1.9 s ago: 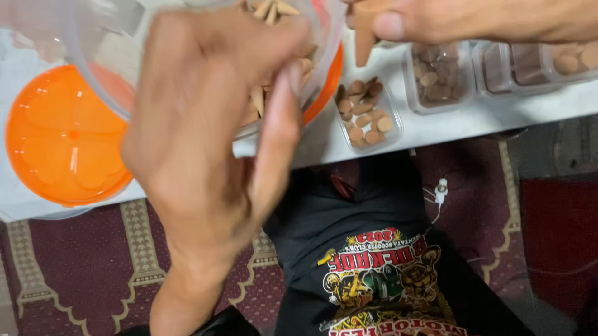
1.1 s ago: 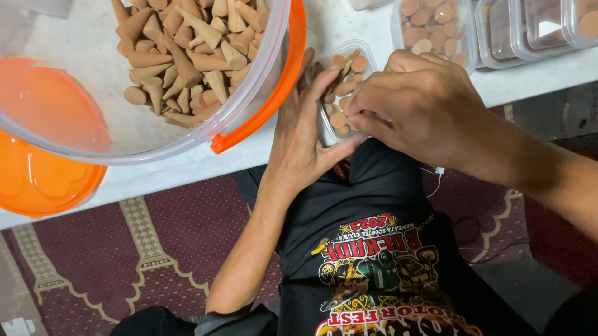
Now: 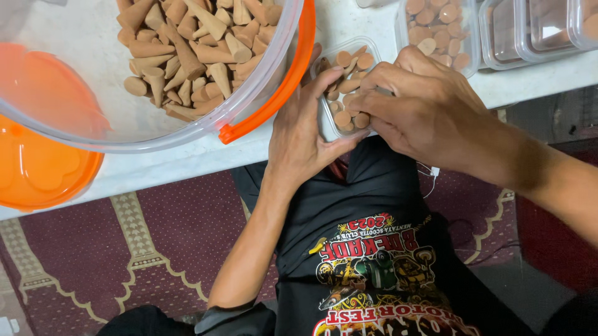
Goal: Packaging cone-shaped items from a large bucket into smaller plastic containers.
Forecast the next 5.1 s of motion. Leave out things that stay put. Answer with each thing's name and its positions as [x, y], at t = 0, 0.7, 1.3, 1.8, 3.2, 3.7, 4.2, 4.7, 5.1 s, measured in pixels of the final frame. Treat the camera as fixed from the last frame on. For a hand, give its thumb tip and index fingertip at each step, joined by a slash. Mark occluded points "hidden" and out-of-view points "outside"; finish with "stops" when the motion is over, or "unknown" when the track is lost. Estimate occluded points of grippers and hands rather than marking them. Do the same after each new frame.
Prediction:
large clear bucket with orange handle: [145, 49] [145, 49] [145, 49] [145, 49] [145, 49] [145, 49] [125, 16] [194, 2] [193, 5]
left hand: [367, 130]/[338, 72] [365, 159]/[342, 94] [351, 145]/[329, 73] [353, 144]/[329, 77] [363, 215]/[352, 143] unknown
right hand: [369, 101]/[354, 105] [381, 102]/[353, 98] [356, 94]/[352, 84] [339, 76]/[340, 70] [358, 28]/[356, 27] outside outside [94, 17]/[132, 24] [107, 12]/[155, 20]

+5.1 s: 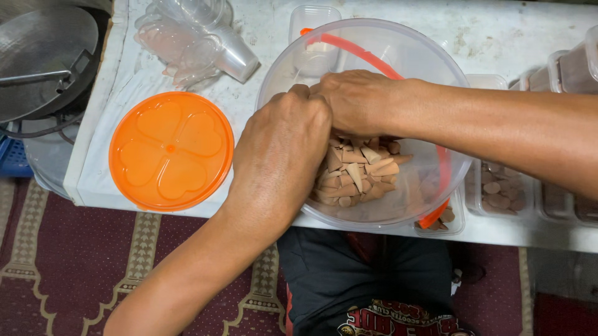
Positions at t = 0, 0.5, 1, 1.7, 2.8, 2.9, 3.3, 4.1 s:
large clear bucket with orange handle: [363, 123] [363, 122] [360, 119] [374, 151] stops
brown incense cone: hidden hidden hidden [517, 210] [437, 197] [435, 198] [437, 198] hidden
left hand: [299, 120]/[309, 123] [293, 124]/[305, 125] [299, 121]/[305, 127] [521, 228]/[523, 225] [442, 226]/[432, 174] stops
right hand: [316, 113]/[337, 124] [324, 115]/[340, 115] [333, 122]/[348, 120] [516, 219]/[504, 195] [441, 195]/[445, 205] [439, 196]/[448, 203] [454, 200]/[439, 200] [459, 200]/[441, 185]

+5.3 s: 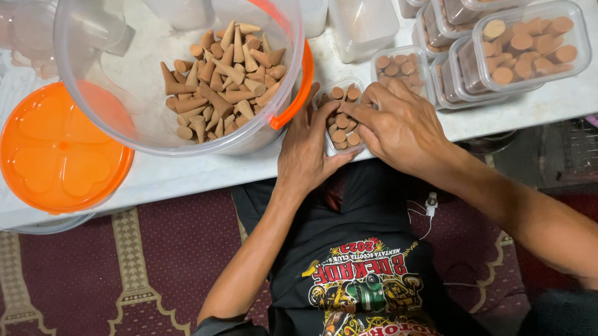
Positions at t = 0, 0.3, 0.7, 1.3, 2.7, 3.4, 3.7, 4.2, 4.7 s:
small clear plastic container: [343, 118] [343, 117] [345, 118] [343, 121] [344, 117] [344, 115] [346, 117] [347, 119] [338, 128]
left hand: [363, 145]/[339, 102] [363, 149]/[334, 95] [357, 150]/[327, 98] [359, 151]/[331, 99] [362, 147]/[333, 97] [362, 143]/[334, 101] [360, 149]/[331, 103] [362, 161]/[326, 100] [222, 204]/[226, 192]
right hand: [360, 120]/[348, 114] [364, 121]/[339, 106] [379, 122]/[358, 111] [367, 121]/[337, 111] [355, 116]/[353, 109] [345, 105]/[356, 110] [355, 100]/[359, 98] [359, 102]/[347, 100] [327, 33]/[306, 13]

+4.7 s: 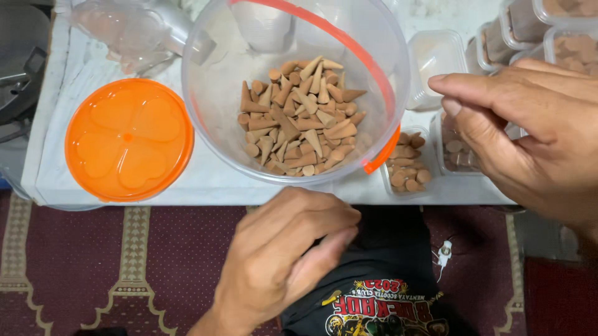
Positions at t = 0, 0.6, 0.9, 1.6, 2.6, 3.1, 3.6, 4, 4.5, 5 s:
large clear bucket with orange handle: [296, 82] [302, 105] [329, 123] [332, 111] [329, 104] [327, 100] [313, 106] [296, 114] [302, 104] [302, 104]
small clear plastic container: [406, 163] [406, 163] [406, 163] [406, 163] [406, 163] [406, 163] [406, 163] [406, 163] [406, 163] [418, 164]
brown incense cone: hidden hidden hidden hidden hidden hidden [374, 80] [401, 205] [449, 149] [449, 172]
left hand: [351, 234]/[349, 223] [259, 123]/[254, 105] [277, 139]/[282, 119] [268, 116]/[282, 103] [274, 112]/[287, 105] [273, 115]/[285, 105] unknown
right hand: [449, 97]/[433, 78] [327, 95]/[309, 93] [341, 95]/[331, 103] [335, 98]/[344, 115] [335, 106]/[329, 112] [334, 110]/[331, 111] [457, 143]/[462, 138] [416, 218]/[425, 219] [451, 163]/[436, 148] [461, 179]/[460, 166]

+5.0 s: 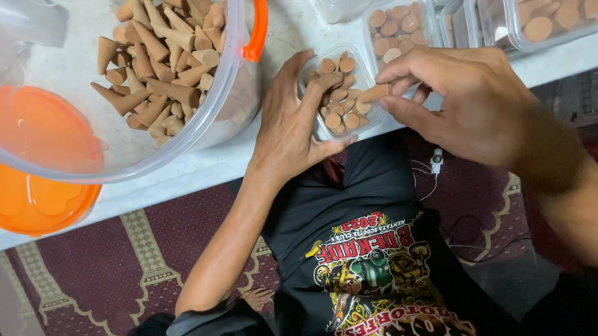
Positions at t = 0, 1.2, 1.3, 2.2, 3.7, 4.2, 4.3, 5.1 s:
small clear plastic container: [341, 93] [335, 94] [335, 94] [335, 90] [334, 88] [332, 89] [331, 88] [311, 105]
brown incense cone: [375, 93] [333, 89] [333, 89] [335, 89] hidden hidden hidden hidden
left hand: [360, 139]/[339, 78] [351, 137]/[320, 79] [352, 134]/[320, 80] [355, 133]/[316, 67] [357, 133]/[318, 65] [354, 125]/[328, 75] [356, 129]/[329, 70] [173, 283]/[173, 250]
right hand: [387, 100]/[383, 83] [332, 78]/[339, 78] [340, 79]/[343, 75] [374, 83]/[340, 75] [373, 90]/[350, 80] [371, 88]/[358, 88] [370, 85]/[351, 82] [283, 148]/[256, 125]

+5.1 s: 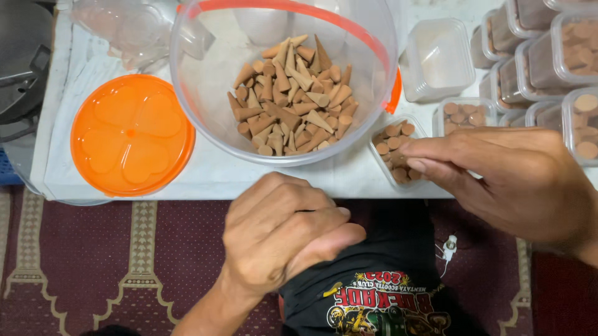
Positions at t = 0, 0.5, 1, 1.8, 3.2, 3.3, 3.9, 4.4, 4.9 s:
large clear bucket with orange handle: [285, 65] [290, 63] [299, 64] [297, 58] [272, 98] stops
brown incense cone: hidden hidden hidden hidden [413, 148] [409, 150] [400, 150] stops
left hand: [359, 227]/[350, 210] [251, 69]/[264, 76] [258, 89]/[269, 80] [259, 71]/[273, 66] [414, 182]/[387, 133] stops
right hand: [418, 170]/[403, 150] [332, 56]/[322, 68] [317, 59]/[319, 61] [326, 78]/[309, 62] [415, 151]/[414, 152] [413, 152]/[411, 151] [410, 152]/[407, 157] [421, 160]/[406, 164] [427, 154]/[409, 154]

